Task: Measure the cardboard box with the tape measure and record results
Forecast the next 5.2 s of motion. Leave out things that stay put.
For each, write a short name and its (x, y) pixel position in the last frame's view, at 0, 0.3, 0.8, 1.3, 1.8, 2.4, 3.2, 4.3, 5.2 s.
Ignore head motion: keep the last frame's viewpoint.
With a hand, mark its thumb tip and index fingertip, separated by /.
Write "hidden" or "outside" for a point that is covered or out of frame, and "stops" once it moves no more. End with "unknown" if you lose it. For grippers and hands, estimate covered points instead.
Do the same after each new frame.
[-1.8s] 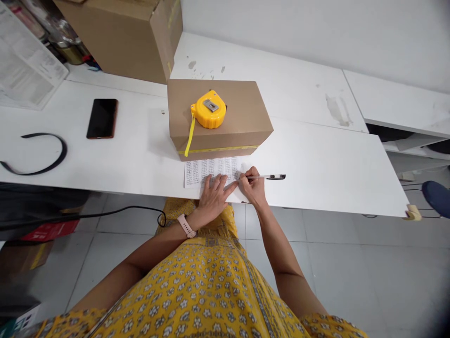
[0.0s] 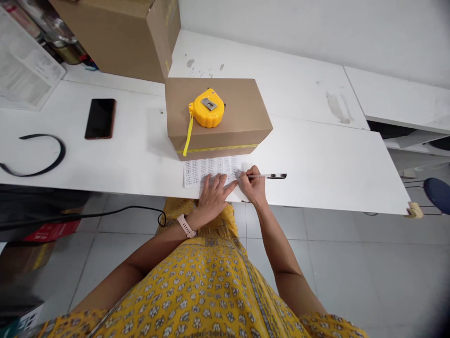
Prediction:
yellow tape measure: (208, 108) (208, 108) (208, 108) (208, 108) (208, 108) (241, 143) hidden (160, 140) (248, 176)
left hand: (225, 199)/(236, 181) (225, 199)/(235, 181) (225, 199)/(235, 182) (225, 198)/(236, 181) (229, 172)/(232, 161) (248, 143)/(243, 129) unknown
right hand: (242, 173)/(248, 179) (244, 173)/(248, 179) (244, 172)/(248, 179) (245, 171)/(249, 179) (280, 168)/(276, 155) (286, 131)/(251, 145) (262, 96)/(263, 107) (280, 52)/(275, 77) (221, 74)/(227, 84)

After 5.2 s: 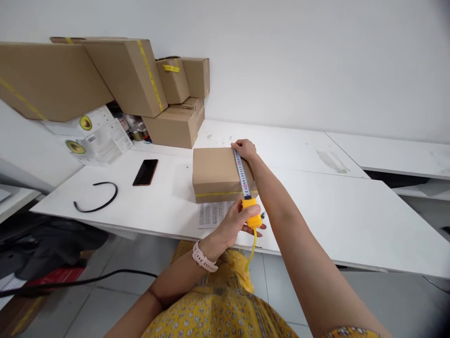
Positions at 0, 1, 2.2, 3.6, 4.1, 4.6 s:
yellow tape measure: (252, 212) (191, 166) (233, 236) (224, 259) (231, 264) (224, 146)
cardboard box with yellow tape: (222, 175) (236, 169) (236, 165) stops
left hand: (263, 205)/(256, 205) (199, 164)/(196, 158) (240, 248)/(237, 227) (230, 278)/(232, 243) (232, 286)/(231, 234) (230, 160)/(228, 133)
right hand: (231, 145)/(235, 150) (261, 143)/(262, 149) (260, 148)/(246, 143) (265, 136)/(254, 141) (257, 231)/(254, 227) (266, 211)/(267, 202)

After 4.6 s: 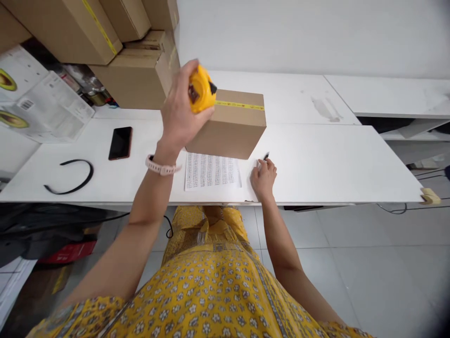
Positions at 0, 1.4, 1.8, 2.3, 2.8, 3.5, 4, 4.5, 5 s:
yellow tape measure: (201, 90) (215, 98) stops
black and clear pen: (262, 162) (246, 186) (261, 185) (261, 185) (230, 183) (224, 187) (220, 190) stops
left hand: (212, 111)/(203, 69) (207, 190)/(206, 177) (216, 202)/(220, 190) (216, 201)/(219, 192) (211, 203)/(217, 193) (202, 204)/(204, 194) stops
right hand: (256, 169)/(257, 161) (236, 176)/(236, 173) (252, 170)/(250, 170) (251, 171)/(251, 171) (208, 180)/(210, 180) (204, 182)/(209, 189) (201, 187)/(207, 192) stops

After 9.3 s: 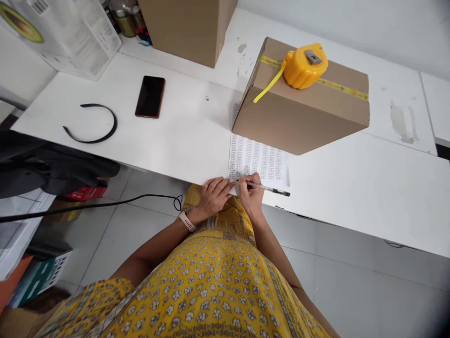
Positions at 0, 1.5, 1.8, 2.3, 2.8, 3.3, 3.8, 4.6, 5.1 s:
yellow tape measure: (306, 67) (306, 67) (306, 67) (306, 67) (357, 87) (282, 64) (286, 199) (192, 104) (200, 111)
cardboard box with yellow tape: (300, 99) (300, 99) (300, 99) (300, 99) (300, 99) (300, 109) (278, 157) stops
black and clear pen: (265, 188) (262, 188) (301, 202) (388, 217) stops
left hand: (230, 194)/(233, 183) (229, 193)/(233, 183) (229, 193)/(233, 183) (270, 140)/(284, 119) (403, 68)/(364, 77) (304, 14)/(301, 40) (291, 214)/(294, 190) (190, 86)/(199, 97) (201, 96)/(205, 105)
right hand: (241, 177)/(244, 185) (242, 177)/(244, 184) (289, 175)/(288, 174) (325, 181)/(325, 166) (363, 183)/(355, 171) (319, 124)/(332, 99) (361, 214)/(321, 197) (385, 153)/(365, 170) (343, 147)/(333, 151)

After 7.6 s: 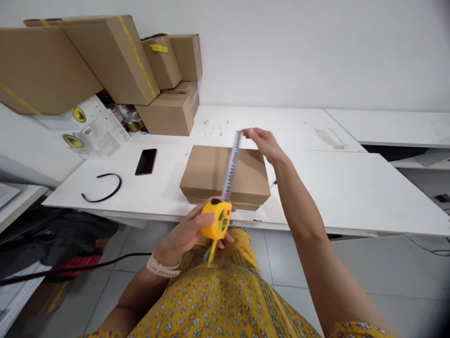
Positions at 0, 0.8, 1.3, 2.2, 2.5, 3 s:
yellow tape measure: (216, 218) (191, 181) (186, 168) (240, 209) (242, 209) (244, 207)
cardboard box with yellow tape: (226, 177) (231, 154) (235, 161) (232, 151) stops
left hand: (217, 216)/(227, 205) (196, 182)/(191, 171) (190, 168)/(188, 157) (249, 211)/(245, 200) (252, 211)/(246, 200) (254, 212)/(247, 198)
right hand: (249, 129)/(246, 137) (258, 166)/(263, 150) (265, 146)/(279, 136) (257, 131)/(244, 120) (255, 132)/(239, 127) (256, 132)/(239, 126)

